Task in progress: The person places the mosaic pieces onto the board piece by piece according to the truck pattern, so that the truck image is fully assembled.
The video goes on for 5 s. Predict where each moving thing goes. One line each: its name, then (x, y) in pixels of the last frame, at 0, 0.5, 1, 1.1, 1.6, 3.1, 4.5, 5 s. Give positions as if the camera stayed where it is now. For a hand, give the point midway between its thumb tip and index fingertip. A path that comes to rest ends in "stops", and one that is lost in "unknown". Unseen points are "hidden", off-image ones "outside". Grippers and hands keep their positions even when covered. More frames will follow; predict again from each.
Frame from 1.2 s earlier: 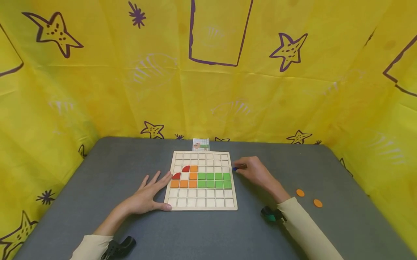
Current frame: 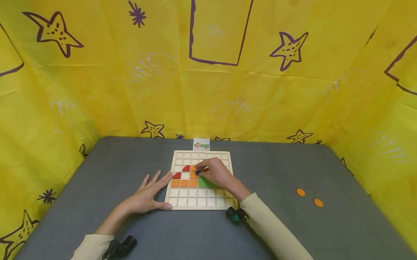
blue semicircle mosaic piece: (197, 172) (187, 175) stops
right hand: (194, 173) (182, 176) (178, 178) (178, 177) (182, 175) (249, 173) (299, 194) (296, 192)

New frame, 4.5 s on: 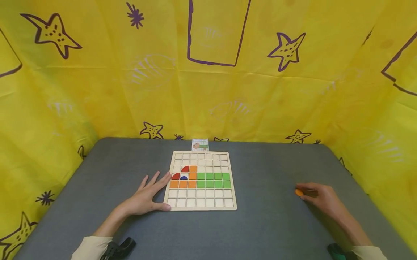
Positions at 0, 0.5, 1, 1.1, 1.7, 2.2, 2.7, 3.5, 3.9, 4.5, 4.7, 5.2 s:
orange round mosaic piece: (299, 192) (297, 191) (279, 186) (274, 185) (249, 181) (226, 180) (209, 182) (185, 193) stops
right hand: (297, 194) (295, 192) (277, 187) (272, 186) (245, 182) (221, 180) (203, 184) (179, 196) (175, 195) (176, 196) (179, 194) (198, 187)

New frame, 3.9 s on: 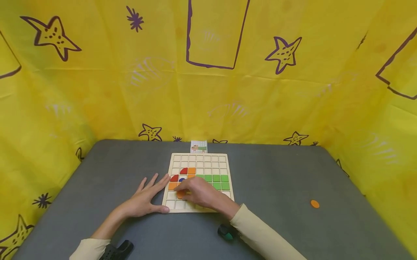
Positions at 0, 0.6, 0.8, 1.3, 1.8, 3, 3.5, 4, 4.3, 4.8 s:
orange round mosaic piece: (315, 204) (315, 204) (315, 204) (315, 204) (315, 204) (315, 204) (315, 204) (315, 203) (311, 202) (291, 195)
right hand: (174, 197) (174, 198) (178, 196) (196, 189) (220, 186) (294, 188) (315, 202) (312, 205) (309, 203) (289, 196)

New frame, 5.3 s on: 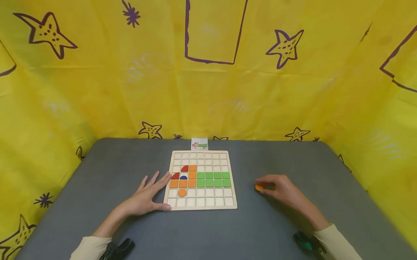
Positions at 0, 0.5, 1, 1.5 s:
orange round mosaic piece: (259, 188) (234, 187) (222, 190) hidden
right hand: (256, 189) (230, 189) (217, 192) unknown

